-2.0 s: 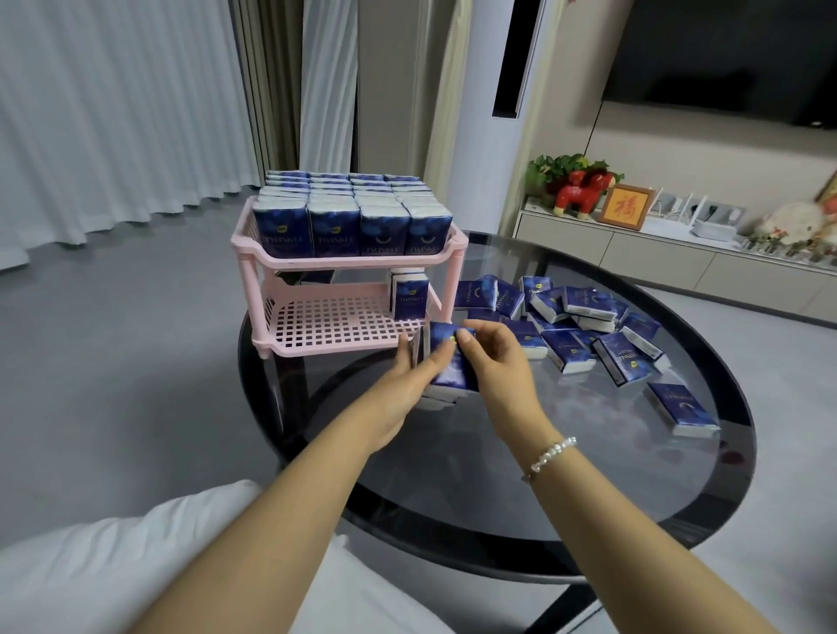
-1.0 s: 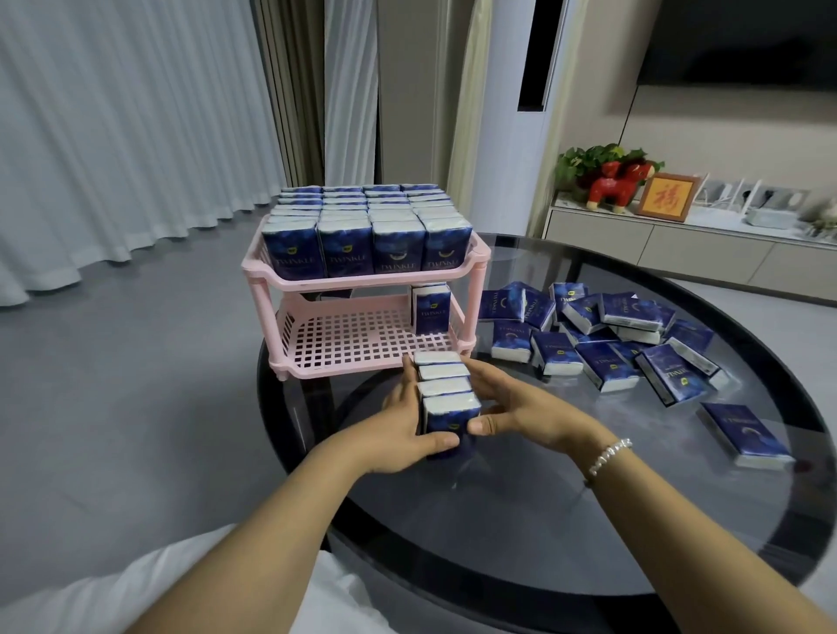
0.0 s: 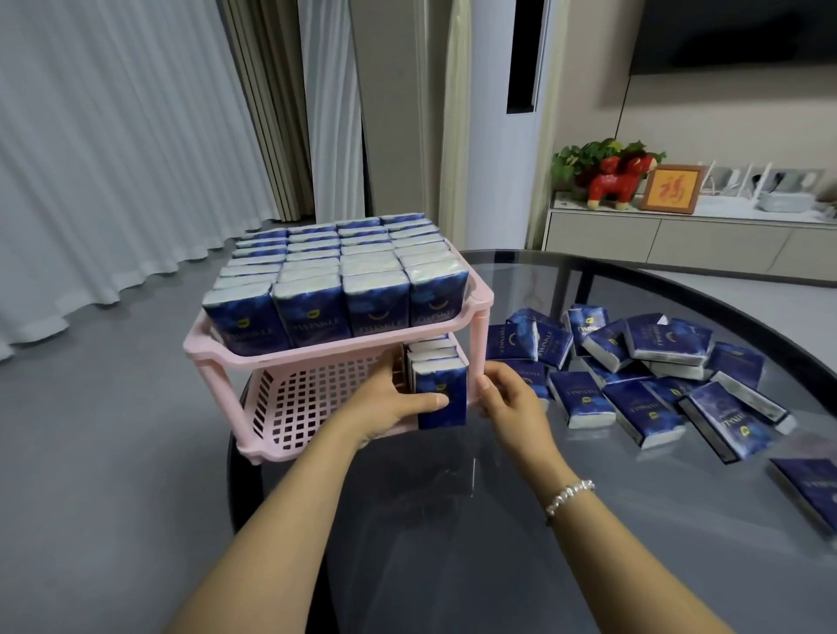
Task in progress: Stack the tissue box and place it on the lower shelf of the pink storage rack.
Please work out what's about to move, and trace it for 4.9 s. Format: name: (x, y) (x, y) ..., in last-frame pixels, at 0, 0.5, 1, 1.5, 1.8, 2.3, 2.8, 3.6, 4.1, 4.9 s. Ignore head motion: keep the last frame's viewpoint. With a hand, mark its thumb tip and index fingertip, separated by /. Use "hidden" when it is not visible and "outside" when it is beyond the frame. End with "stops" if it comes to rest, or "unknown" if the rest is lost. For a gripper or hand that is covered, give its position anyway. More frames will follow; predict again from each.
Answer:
stack of blue tissue packs: (438, 383) (441, 380) (436, 371) (438, 367) (443, 363) (441, 363) (438, 369) (447, 368) (438, 373) (437, 376)
left hand: (446, 400)/(425, 351) (446, 396)/(416, 339) (437, 379)/(420, 334) (448, 387)/(425, 353) (453, 390)/(414, 326) (446, 394)/(412, 327) (430, 345)/(432, 350) (420, 333)/(423, 333) (450, 391)/(434, 378) (552, 402)/(531, 401)
right hand: (479, 377)/(466, 372) (478, 377)/(465, 370) (478, 375)/(463, 370) (478, 374)/(465, 370) (468, 378)/(458, 357) (460, 381)/(453, 371) (451, 387)/(455, 361) (452, 388)/(457, 371) (502, 390)/(509, 364) (572, 418)/(577, 400)

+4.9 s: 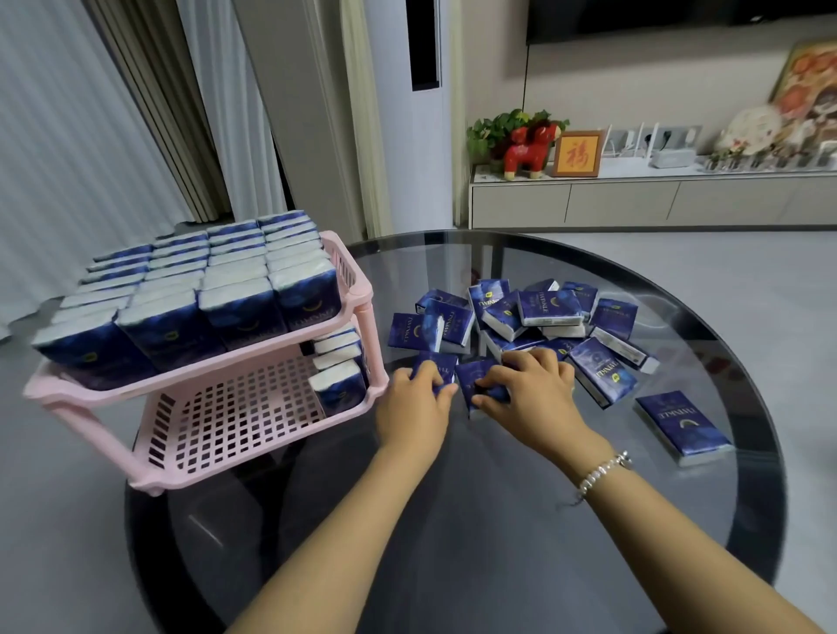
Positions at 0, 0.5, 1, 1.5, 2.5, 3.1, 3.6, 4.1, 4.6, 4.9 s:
blue tissue pack: (437, 369) (412, 440) (411, 422) (419, 453) (506, 474) (454, 433) (454, 455) (409, 447) (387, 436) (369, 429)
blue tissue pack: (480, 380) (472, 425) (500, 423) (462, 448) (501, 443) (453, 408) (458, 431) (417, 429) (401, 440) (386, 431)
blue tissue pack: (684, 426) (684, 426) (684, 426) (684, 426) (640, 418) (553, 405) (481, 414) (420, 420) (405, 480) (393, 469)
left hand: (452, 379)/(435, 381) (434, 472)/(397, 444) (398, 411)/(375, 388) (429, 422)/(455, 408) (510, 465)/(517, 431) (460, 423)/(422, 370) (446, 414)/(455, 383) (414, 435)/(409, 387) (395, 501)/(367, 415) (394, 505)/(363, 411)
right hand: (470, 392)/(476, 374) (458, 450)/(486, 406) (505, 426)/(529, 401) (460, 420)/(449, 399) (630, 449)/(659, 397) (559, 417)/(587, 395) (479, 380)/(470, 375) (422, 429)/(409, 408) (414, 506)/(398, 429) (403, 483)/(383, 421)

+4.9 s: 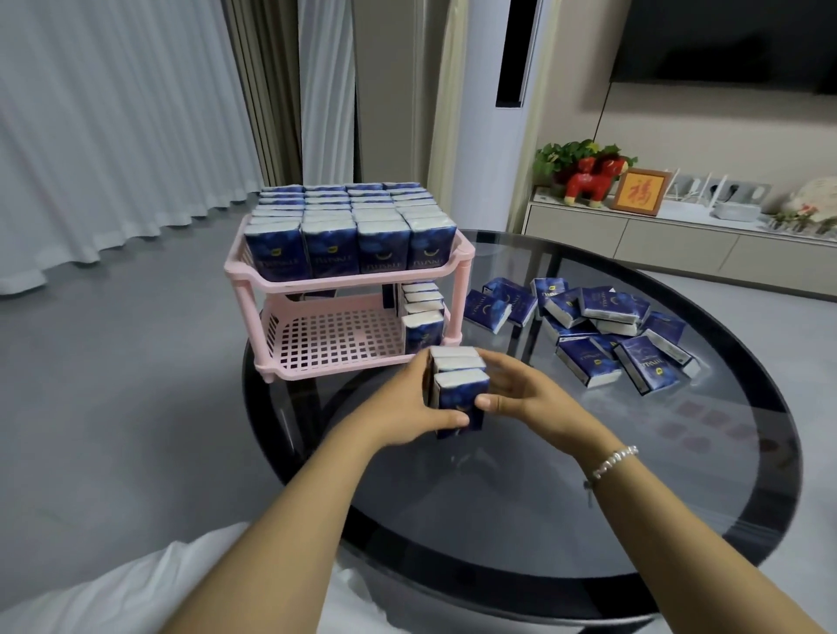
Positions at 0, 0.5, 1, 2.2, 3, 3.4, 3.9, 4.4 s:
blue tissue pack: (454, 358) (375, 303) (363, 289) (374, 287) hidden hidden hidden hidden
blue tissue pack: (458, 370) (379, 312) (366, 295) (376, 293) hidden hidden hidden hidden
blue tissue pack: (462, 399) (384, 338) (371, 315) (379, 305) stops
blue tissue pack: (487, 310) (487, 310) (487, 310) (487, 310) (487, 310) (492, 299) (488, 319) (510, 310)
blue tissue pack: (517, 303) (517, 303) (517, 303) (517, 303) (517, 303) (517, 303) (513, 296) (558, 263)
left hand: (467, 417)/(447, 347) (389, 351)/(366, 312) (385, 324)/(353, 296) (382, 314)/(339, 285) (474, 339)/(486, 341) (503, 289)/(497, 277) (502, 308)/(478, 288) (503, 292)/(506, 281)
right hand: (477, 402)/(466, 353) (444, 323)/(462, 307) (452, 333)/(448, 318) (451, 335)/(449, 316) (532, 322)/(528, 313) (550, 289)/(540, 283) (513, 301)/(519, 299) (563, 264)/(565, 258)

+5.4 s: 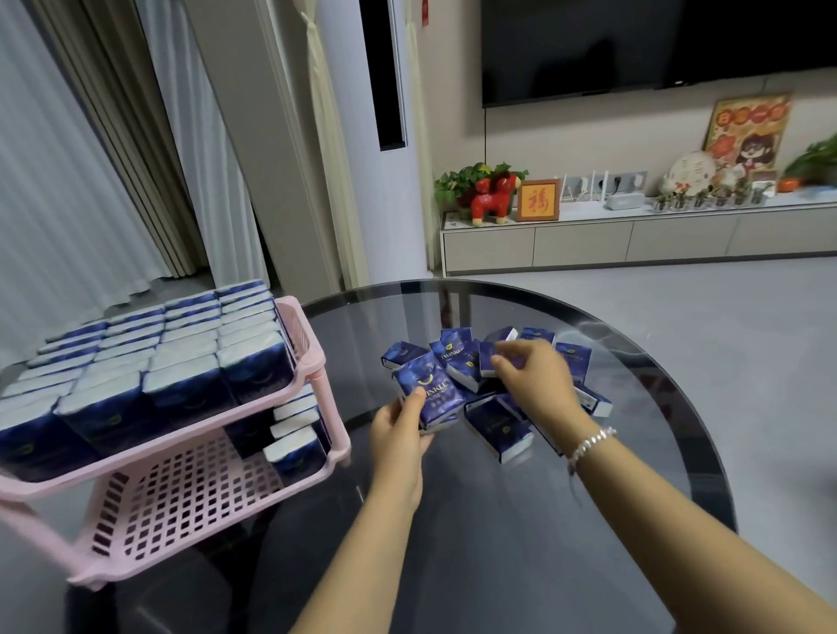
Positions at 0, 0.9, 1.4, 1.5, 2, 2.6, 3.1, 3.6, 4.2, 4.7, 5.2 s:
blue tissue pack: (430, 401) (428, 411) (437, 416) (438, 417) (411, 406) (405, 426) (303, 495) (252, 504) (254, 514) (215, 439) (249, 420)
blue tissue pack: (429, 388) (425, 401) (435, 406) (436, 408) (409, 399) (406, 421) (305, 500) (248, 529) (251, 539) (216, 455) (249, 429)
blue tissue pack: (498, 357) (485, 361) (441, 393) (440, 396) (418, 392) (415, 413) (322, 487) (264, 536) (272, 549) (231, 465) (255, 436)
blue tissue pack: (466, 366) (466, 366) (462, 367) (461, 367) (457, 367) (456, 378) (348, 488) (271, 584) (280, 594) (242, 500) (264, 465)
left hand: (423, 391)/(424, 394) (417, 398)/(396, 378) (419, 392)/(424, 377) (429, 400)/(423, 379) (410, 396)/(389, 377) (408, 417)/(377, 390) (321, 496)/(310, 440) outside/(249, 500) (286, 624)/(216, 490) (239, 521)/(195, 445) (259, 469)/(226, 420)
right hand: (492, 354)/(496, 342) (483, 344)/(490, 312) (422, 368)/(423, 356) (417, 371)/(417, 360) (452, 362)/(468, 333) (464, 367)/(458, 372) (350, 481)/(324, 484) (274, 622)/(269, 477) (283, 609)/(250, 512) (305, 457)/(328, 439) (336, 441)/(329, 420)

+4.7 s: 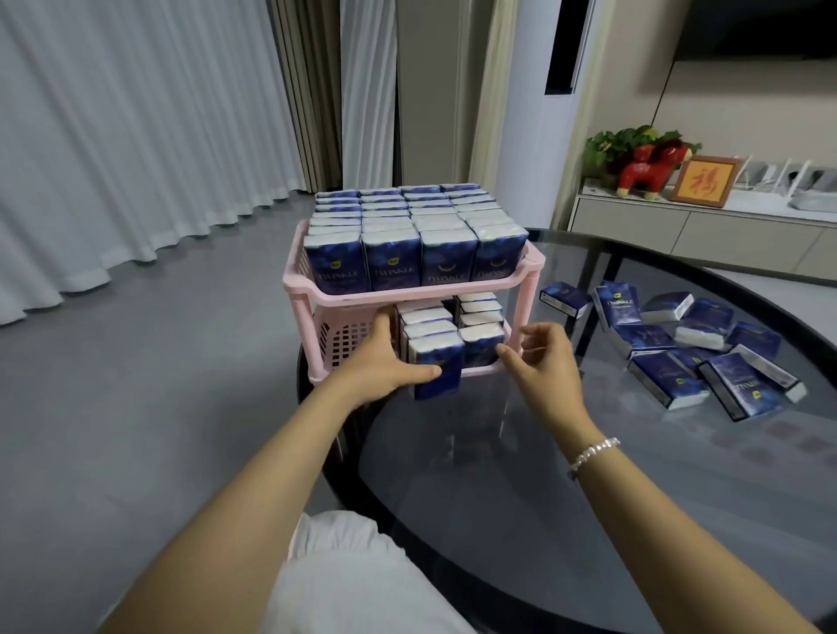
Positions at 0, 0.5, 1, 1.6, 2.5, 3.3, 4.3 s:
blue tissue pack: (420, 310) (433, 306) (440, 306) hidden hidden hidden hidden
blue tissue pack: (425, 320) (436, 314) stops
blue tissue pack: (430, 333) (438, 321) stops
blue tissue pack: (437, 363) (441, 347) stops
blue tissue pack: (668, 379) (668, 379) (668, 379) (668, 379) (669, 370) (607, 388) (557, 384)
blue tissue pack: (738, 386) (738, 386) (738, 386) (738, 386) (738, 386) (730, 377) (616, 408)
blue tissue pack: (694, 361) (694, 361) (694, 361) (694, 361) (694, 361) (694, 361) (587, 374)
blue tissue pack: (768, 371) (768, 371) (768, 371) (768, 371) (768, 371) hidden (645, 356)
left hand: (444, 374)/(402, 311) (446, 346)/(415, 302) (444, 352)/(427, 293) (456, 353)/(422, 293) (615, 377)/(623, 374) (611, 382)/(591, 376) (566, 378)/(561, 363)
right hand: (497, 343)/(518, 335) (513, 343)/(509, 324) (513, 342)/(509, 322) (498, 346)/(506, 324) (674, 388)/(674, 378) (734, 373)/(741, 345) (610, 434)/(640, 352)

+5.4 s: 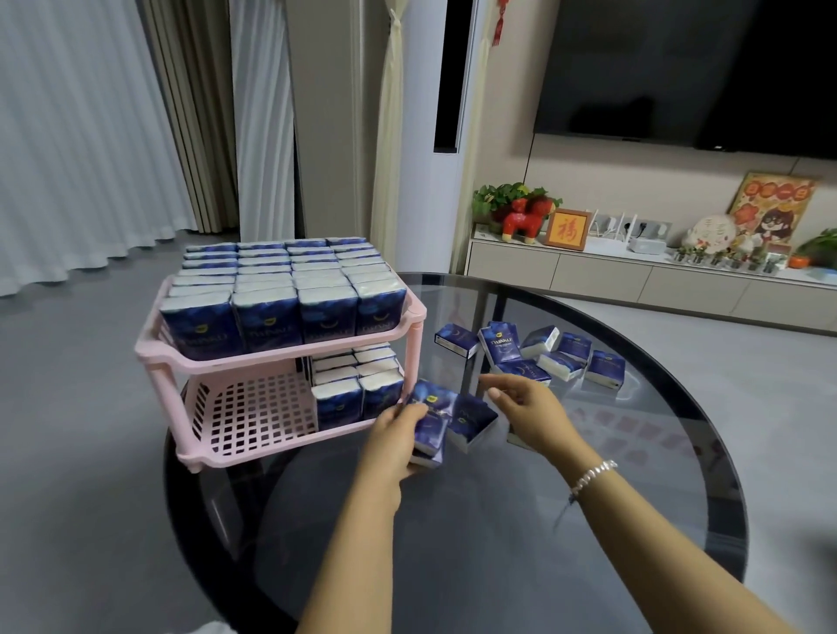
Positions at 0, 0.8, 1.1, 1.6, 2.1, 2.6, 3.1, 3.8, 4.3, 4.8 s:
blue tissue pack: (424, 442) (424, 443) (450, 447) (470, 442) (458, 438) (451, 434) (458, 427) (402, 427) (393, 435) (298, 426)
blue tissue pack: (429, 413) (423, 420) (445, 423) (467, 429) (454, 427) (448, 426) (459, 422) (400, 436) (396, 440) (315, 425)
blue tissue pack: (471, 421) (493, 414) (485, 419) (475, 419) (462, 417) (456, 417) (470, 417) (407, 458) (405, 465) (312, 450)
blue tissue pack: (521, 434) (521, 434) (521, 434) (521, 434) (535, 433) (551, 418) (503, 415) (424, 513) (422, 531) (287, 531)
left hand: (426, 406)/(431, 404) (407, 414)/(421, 413) (437, 420)/(448, 408) (472, 412)/(472, 416) (456, 410)/(458, 407) (449, 409)/(434, 392) (466, 395)/(450, 393) (419, 510)/(366, 411) (419, 515)/(375, 412) (323, 515)/(300, 424)
right hand: (488, 387)/(478, 371) (493, 399)/(501, 407) (490, 417)/(477, 418) (508, 407)/(495, 405) (512, 432)/(526, 411) (531, 404)/(536, 404) (491, 410)/(507, 420) (427, 512)/(415, 407) (429, 507)/(400, 405) (329, 509)/(301, 406)

